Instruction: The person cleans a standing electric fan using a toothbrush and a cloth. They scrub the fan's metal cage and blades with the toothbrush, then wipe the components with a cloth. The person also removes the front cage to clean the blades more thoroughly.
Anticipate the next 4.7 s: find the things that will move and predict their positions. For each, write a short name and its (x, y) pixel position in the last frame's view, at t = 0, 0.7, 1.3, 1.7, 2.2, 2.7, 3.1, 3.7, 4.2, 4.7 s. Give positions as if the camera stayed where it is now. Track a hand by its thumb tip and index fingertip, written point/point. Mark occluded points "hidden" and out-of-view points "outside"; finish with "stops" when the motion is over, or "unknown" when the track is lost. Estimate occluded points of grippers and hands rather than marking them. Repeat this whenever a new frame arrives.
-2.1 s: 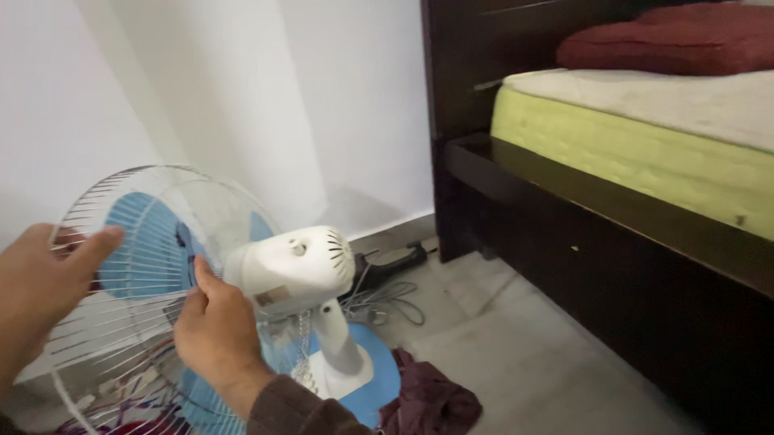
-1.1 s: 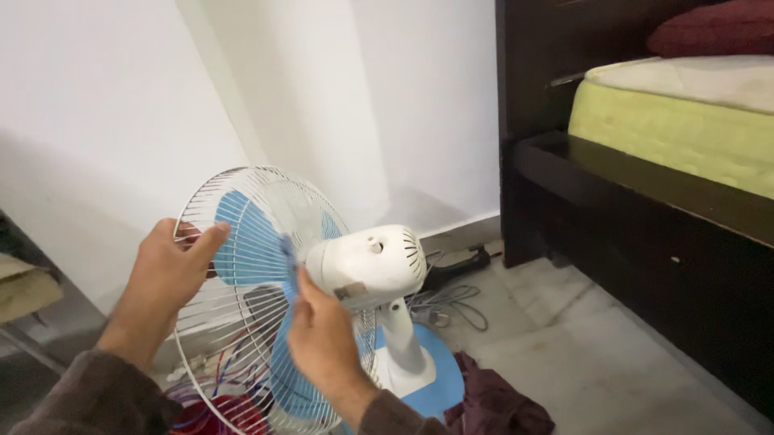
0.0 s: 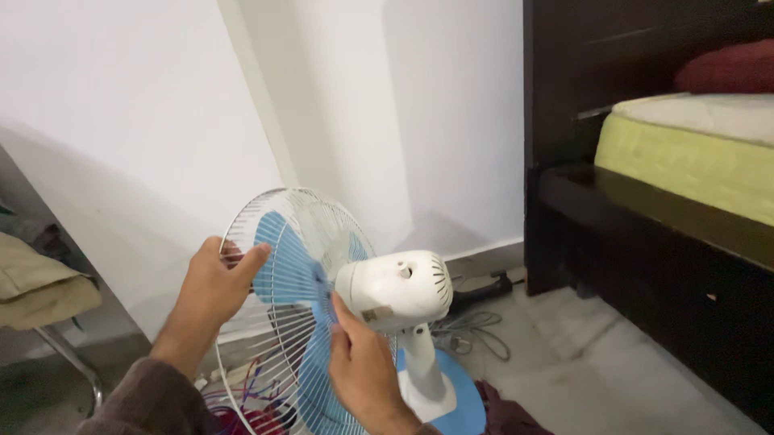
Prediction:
blue toothbrush: (327, 300) (338, 293) (339, 295) (343, 308) (311, 292) (329, 267) (319, 275) (367, 282) (327, 245) (414, 358)
left hand: (265, 247)/(244, 261) (264, 247)/(243, 262) (263, 244)/(243, 259) (265, 247)/(244, 262) (268, 247)/(246, 261) (269, 245)/(246, 258) (270, 246)/(249, 259) (307, 272)/(277, 246) (337, 251)/(328, 260) (407, 362)/(403, 363)
right hand: (332, 326)/(331, 296) (348, 312)/(344, 291) (351, 306)/(344, 293) (347, 317)/(343, 307) (325, 314)/(323, 304) (338, 296)/(338, 260) (329, 308)/(326, 276) (379, 312)/(373, 277) (361, 261)/(363, 250) (484, 381)/(495, 365)

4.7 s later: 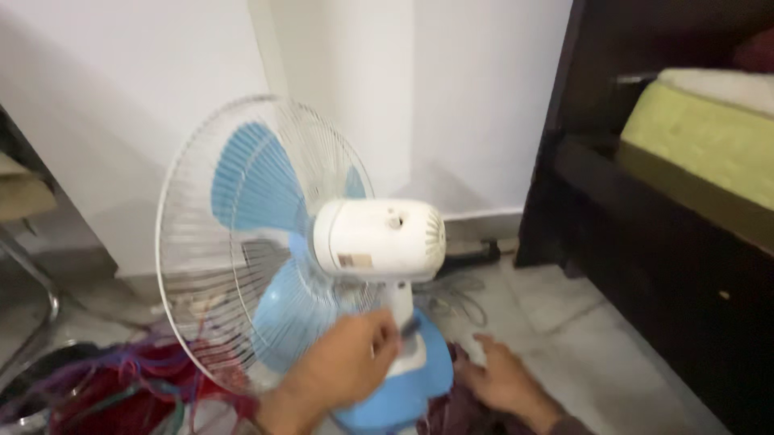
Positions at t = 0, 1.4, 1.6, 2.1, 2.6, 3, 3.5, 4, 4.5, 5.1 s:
blue and white table fan: (314, 260) (314, 267) (319, 258) (325, 253) (319, 258) (312, 268) (320, 274) (322, 281) stops
maroon cloth: (460, 405) (179, 165) (219, 236) (293, 215) (337, 213) (340, 218) (344, 200) (339, 205) (343, 225) (343, 204)
left hand: (391, 337)/(385, 337) (216, 247)/(220, 266) (208, 249)/(221, 252) (212, 246)/(222, 263) (236, 255)/(226, 275) (252, 255)/(225, 281) (254, 260)/(226, 290) (261, 266)/(233, 293) (256, 267)/(231, 295) (251, 283)/(227, 308)
right hand: (464, 359)/(477, 343) (226, 203)/(206, 168) (244, 269)/(214, 224) (288, 265)/(291, 223) (353, 213)/(339, 196) (341, 265)/(331, 232) (347, 232)/(345, 215) (356, 231)/(362, 219) (343, 269)/(335, 239) (349, 228)/(355, 221)

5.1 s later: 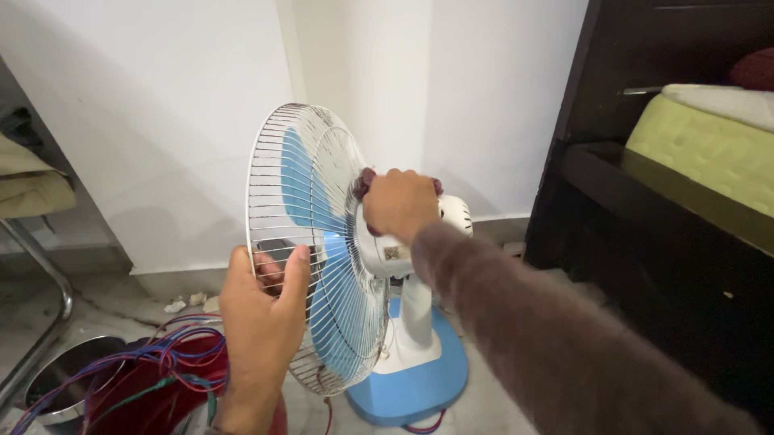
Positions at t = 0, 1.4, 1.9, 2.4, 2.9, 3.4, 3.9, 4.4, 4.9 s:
blue and white table fan: (357, 256) (360, 254) (364, 244) (367, 252) (374, 254) (377, 248) (363, 259) (360, 256) (411, 253)
maroon cloth: (373, 191) (381, 199) (381, 173) (371, 185) (379, 184) (362, 180) (378, 199) (478, 233) (548, 257)
left hand: (301, 253)/(279, 275) (307, 257)/(284, 280) (318, 290)/(299, 307) (331, 308)/(321, 324) (350, 304)/(340, 331) (361, 304)/(349, 334) (361, 295)/(349, 323) (473, 283)/(453, 258) (557, 273)/(513, 245)
right hand: (379, 212)/(383, 207) (374, 238)/(374, 205) (372, 202)/(374, 190) (376, 223)/(374, 200) (379, 228)/(375, 197) (367, 199)/(371, 188) (392, 249)/(377, 221) (543, 299)/(539, 291) (550, 269)/(555, 267)

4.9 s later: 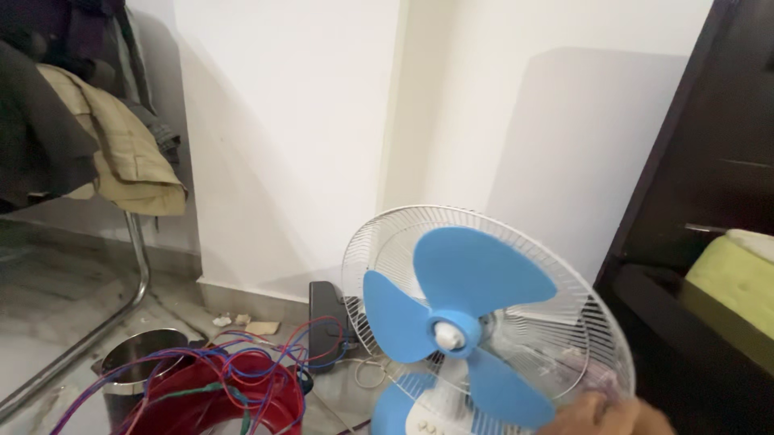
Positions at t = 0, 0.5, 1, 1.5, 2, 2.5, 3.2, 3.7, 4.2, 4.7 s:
blue and white table fan: (472, 338) (484, 347) (491, 343) (490, 349) (490, 337) (484, 332) stops
maroon cloth: (589, 377) (611, 415) (625, 434) outside (510, 388) (505, 382) (519, 393) (531, 406) (536, 399) (536, 396)
white blade cap: (447, 335) (447, 335) (447, 335) (479, 347) (480, 350) (468, 341) (467, 337) (462, 336) (469, 341) (470, 340)
left hand: (605, 392)/(565, 356) (476, 295)/(438, 253) (475, 359)/(456, 327) (485, 355)/(462, 360) (472, 370)/(458, 355) (468, 336)/(468, 357) (470, 331)/(454, 346) (461, 325)/(464, 346) (469, 351)/(461, 338) (474, 345)/(456, 336)
right hand: (590, 389)/(594, 389) (597, 412)/(606, 419) (617, 399)/(634, 413) outside (533, 395)/(537, 379) (528, 370)/(529, 370) (519, 375)/(525, 374) (522, 378)/(524, 368) (539, 373)/(537, 360) (529, 380)/(535, 360)

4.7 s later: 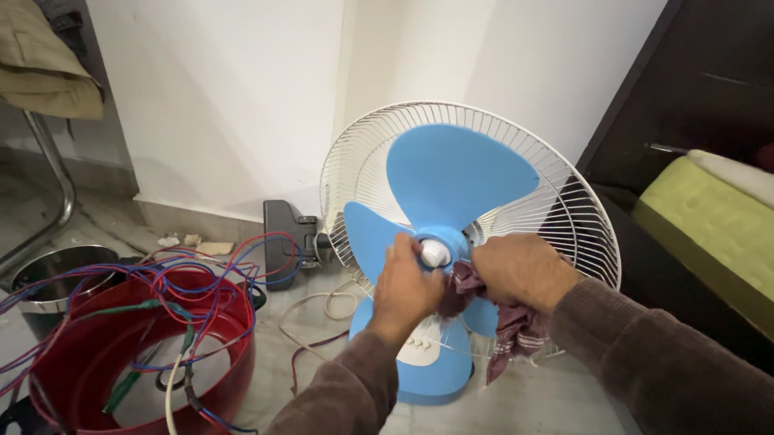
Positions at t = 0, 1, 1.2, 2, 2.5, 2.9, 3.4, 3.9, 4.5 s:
blue and white table fan: (450, 244) (446, 247) (447, 248) (458, 257) (457, 255) (456, 260) (445, 251) (445, 254) (444, 261)
maroon cloth: (493, 308) (472, 315) (481, 317) (478, 317) (481, 320) (481, 324) (477, 319) (478, 327) (477, 334)
white blade cap: (434, 253) (430, 257) (433, 260) (440, 265) (441, 267) (440, 270) (435, 263) (431, 266) (430, 272)
left hand: (437, 261)/(421, 253) (435, 256)/(421, 271) (428, 256)/(426, 275) (442, 266)/(430, 277) (441, 270)/(430, 283) (439, 264)/(438, 287) (441, 264)/(428, 275) (443, 281)/(426, 277) (431, 276)/(422, 295)
right hand: (489, 294)/(496, 275) (496, 306)/(493, 292) (502, 306)/(499, 294) (495, 295)/(495, 291) (501, 300)/(502, 299) (498, 303)/(497, 301) (495, 302)/(496, 298) (483, 331)/(488, 299) (488, 314)/(487, 300)

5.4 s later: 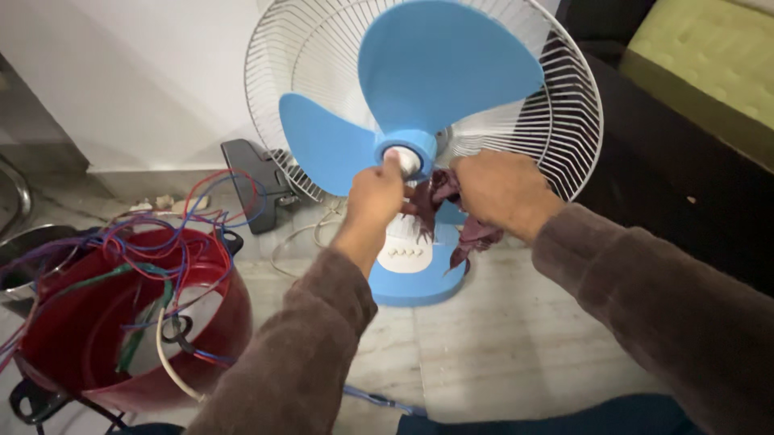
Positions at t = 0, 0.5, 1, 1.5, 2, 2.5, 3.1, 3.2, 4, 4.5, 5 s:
left hand: (401, 155)/(394, 174) (400, 167)/(386, 178) (399, 155)/(405, 178) (406, 155)/(395, 174) (407, 161)/(391, 177) (398, 157)/(406, 174) (415, 156)/(399, 178) (409, 155)/(398, 180) (393, 157)/(407, 182) (381, 158)/(399, 180) (369, 162)/(406, 176)
right hand: (462, 203)/(464, 185) (469, 196)/(466, 182) (465, 188)/(467, 173) (467, 190)/(465, 171) (467, 193)/(471, 177) (464, 197)/(469, 177) stops

